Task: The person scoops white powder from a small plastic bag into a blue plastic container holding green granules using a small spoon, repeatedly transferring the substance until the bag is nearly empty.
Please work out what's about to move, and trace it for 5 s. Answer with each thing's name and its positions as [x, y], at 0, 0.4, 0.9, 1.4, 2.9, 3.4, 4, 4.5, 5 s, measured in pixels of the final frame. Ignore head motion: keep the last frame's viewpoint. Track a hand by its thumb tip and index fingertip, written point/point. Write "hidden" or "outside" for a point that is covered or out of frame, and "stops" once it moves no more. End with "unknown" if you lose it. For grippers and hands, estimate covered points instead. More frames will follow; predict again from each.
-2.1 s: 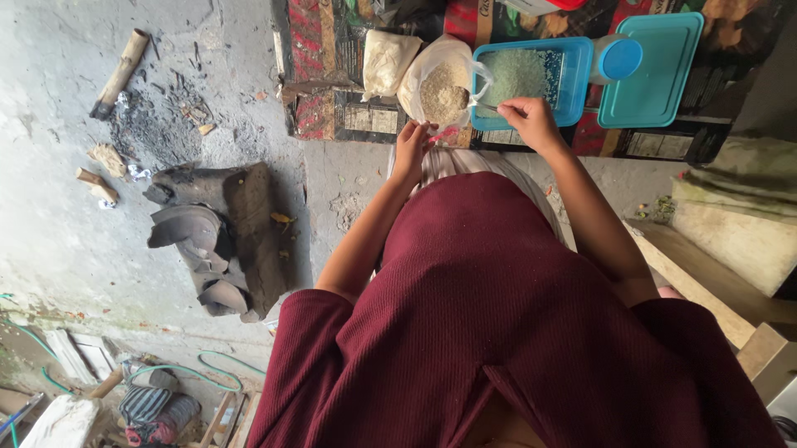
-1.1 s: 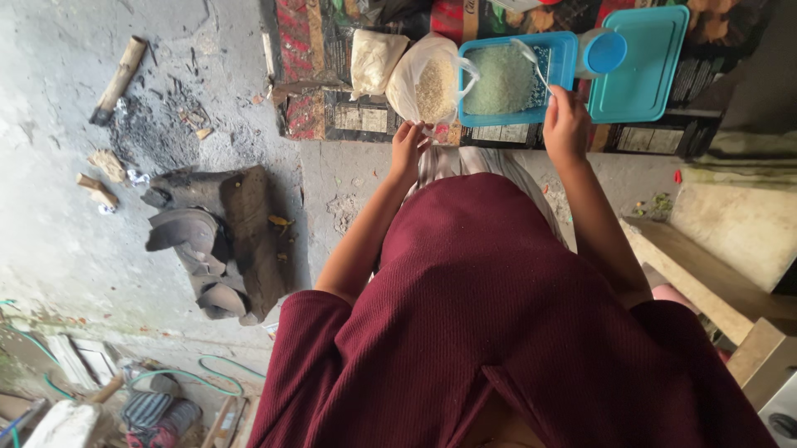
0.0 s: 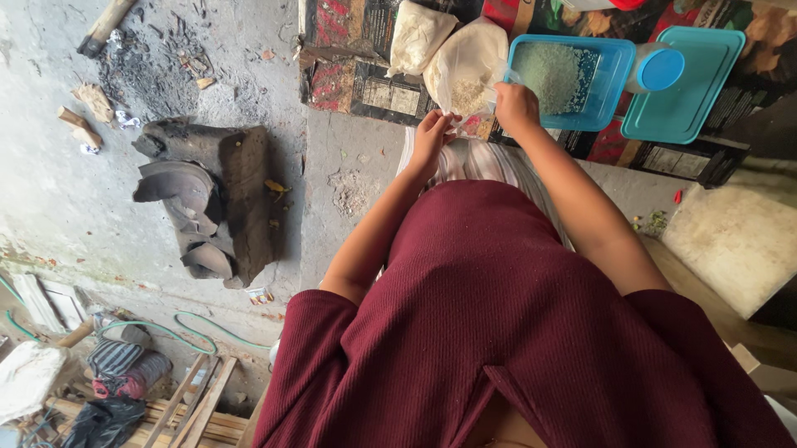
small metal spoon: [486, 87] [480, 96] [501, 102] [508, 105] [502, 93] [483, 69] [474, 94] [491, 103] [517, 107]
right hand: [499, 93]/[495, 90] [502, 102]/[499, 97] [528, 110]/[522, 106] [535, 117]/[526, 113] [524, 109]/[519, 100] [498, 64]/[498, 56] [496, 99]/[494, 94] [514, 112]/[510, 106] [539, 120]/[534, 113]

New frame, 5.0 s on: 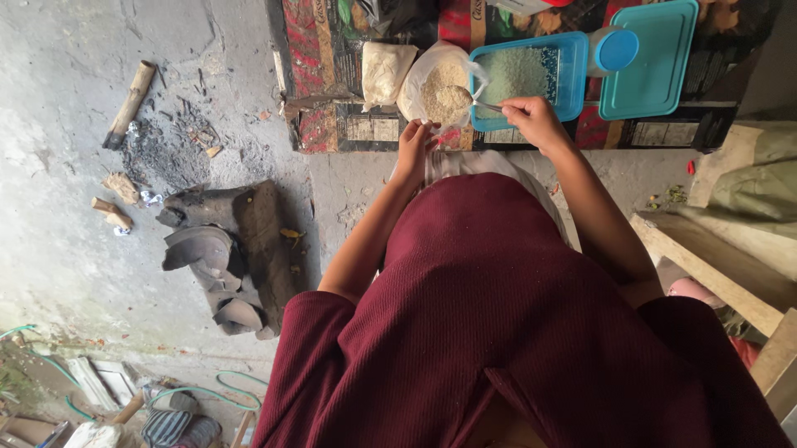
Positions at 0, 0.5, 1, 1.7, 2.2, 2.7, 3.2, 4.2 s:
small metal spoon: [481, 103] [514, 93] [538, 90] [469, 90] [460, 71] [456, 100] [469, 99] [504, 92]
right hand: [504, 111]/[498, 105] [544, 108]/[536, 100] [554, 104]/[554, 99] [489, 95]/[489, 94] [477, 72]/[473, 66] [472, 98]/[469, 95] [495, 98]/[490, 97] [535, 100]/[525, 98]

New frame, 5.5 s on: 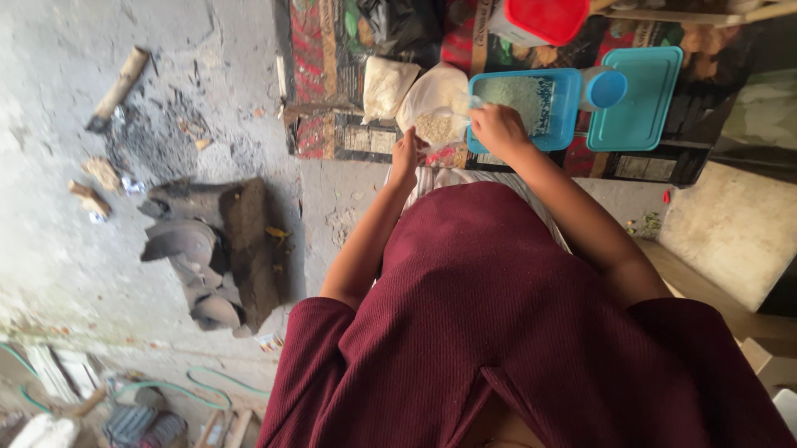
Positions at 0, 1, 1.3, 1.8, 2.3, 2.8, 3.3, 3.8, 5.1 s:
small metal spoon: [457, 113] [444, 121] [452, 123] [472, 123] [483, 123] [535, 123] [551, 102] [471, 115] [469, 129]
left hand: [412, 128]/[421, 143] [408, 135]/[420, 147] [410, 138]/[421, 148] [413, 138]/[421, 144] [419, 135]/[425, 142] [421, 137]/[427, 143] [419, 134]/[424, 141] [423, 142]/[428, 146] [426, 147]/[431, 153]
right hand: [475, 119]/[475, 119] [460, 121]/[458, 117] [476, 126]/[473, 123] [496, 129]/[490, 126] [508, 134]/[502, 129] [554, 136]/[552, 130] [564, 123]/[563, 114] [484, 118]/[487, 121] [493, 130]/[489, 128]

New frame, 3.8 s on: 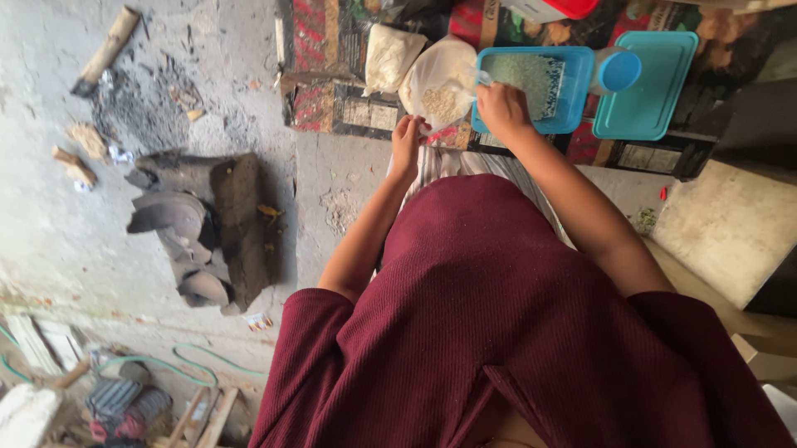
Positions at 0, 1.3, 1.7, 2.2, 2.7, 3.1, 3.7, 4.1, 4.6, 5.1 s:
small metal spoon: [468, 91] [466, 106] [476, 111] [483, 116] [531, 104] [548, 109] [488, 108] [471, 77] [464, 97] [468, 109]
left hand: [417, 118]/[422, 123] [420, 123]/[425, 129] [422, 119]/[425, 128] [426, 118]/[430, 121] [428, 121]/[426, 108] [430, 123]/[423, 107] [428, 125]/[428, 112] [430, 134]/[431, 117] stops
right hand: [481, 96]/[484, 98] [491, 109]/[486, 107] [502, 116]/[497, 113] [507, 124]/[502, 120] [559, 123]/[553, 115] [565, 121]/[564, 116] [512, 121]/[507, 113] [483, 72]/[485, 73] [478, 97]/[476, 95] [492, 112]/[488, 109]

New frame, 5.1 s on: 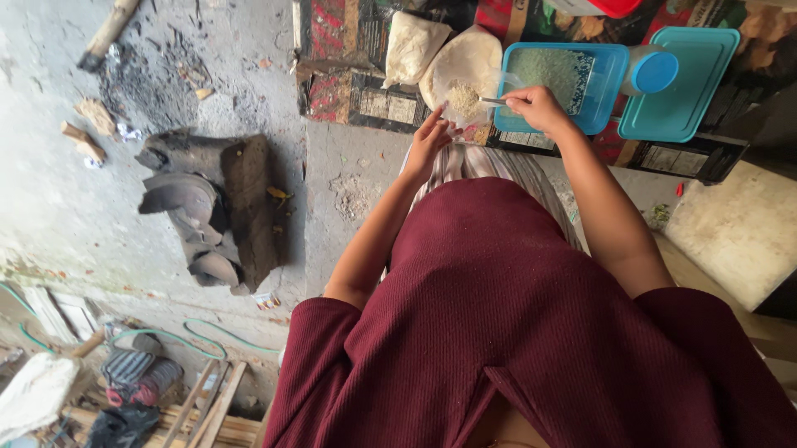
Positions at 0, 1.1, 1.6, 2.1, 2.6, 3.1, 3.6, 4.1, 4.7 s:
small metal spoon: [483, 100] [505, 103] [564, 96] [579, 100] [605, 81] [478, 50] [518, 3] outside outside
open clear plastic bag of powder: [462, 77] [469, 77] [477, 79] [483, 74] [484, 77] [477, 77] [476, 75] stops
left hand: [443, 123]/[443, 106] [449, 115]/[449, 108] [475, 99]/[462, 70] [484, 70]/[499, 56] [484, 39]/[485, 36] [481, 51]/[477, 61] [469, 40]/[453, 39] [457, 97]/[455, 99] [439, 68]/[445, 82]
right hand: [509, 103]/[505, 100] [531, 114]/[525, 109] [588, 116]/[583, 108] [596, 117]/[596, 112] [610, 109]/[612, 105] [470, 93]/[498, 76] [509, 52]/[511, 51] [513, 43]/[515, 35] [512, 16]/[510, 26]

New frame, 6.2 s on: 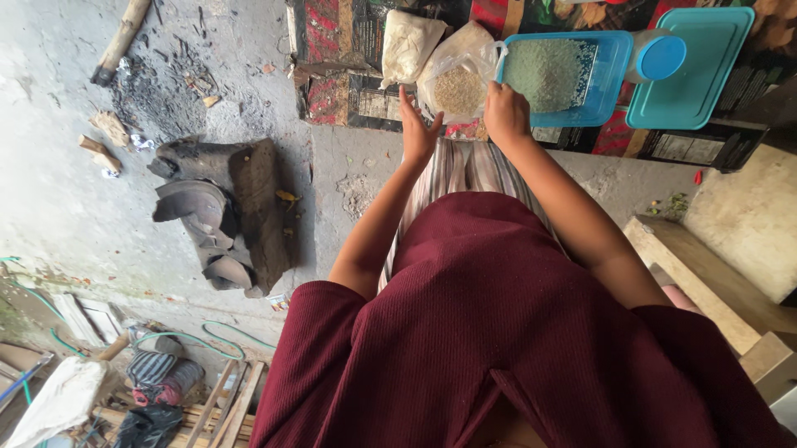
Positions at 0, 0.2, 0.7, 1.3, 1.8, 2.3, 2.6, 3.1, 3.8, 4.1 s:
small metal spoon: [483, 80] [475, 86] [464, 101] [480, 106] [499, 99] [584, 83] [592, 81] [491, 94] [474, 89] [469, 103]
left hand: [441, 113]/[400, 85] [441, 115]/[407, 84] [442, 124]/[417, 84] [438, 121]/[418, 88] [445, 116]/[423, 89] [445, 113]/[428, 86] [443, 112]/[443, 91] [448, 114]/[443, 95] [450, 119]/[438, 92] [447, 121]/[437, 92]
right hand: [489, 95]/[492, 91] [483, 97]/[486, 101] [477, 108]/[475, 110] [504, 119]/[499, 116] [529, 114]/[522, 112] [609, 106]/[600, 101] [610, 104]/[609, 93] [512, 102]/[510, 99] [488, 94]/[487, 93] [487, 108]/[486, 107]

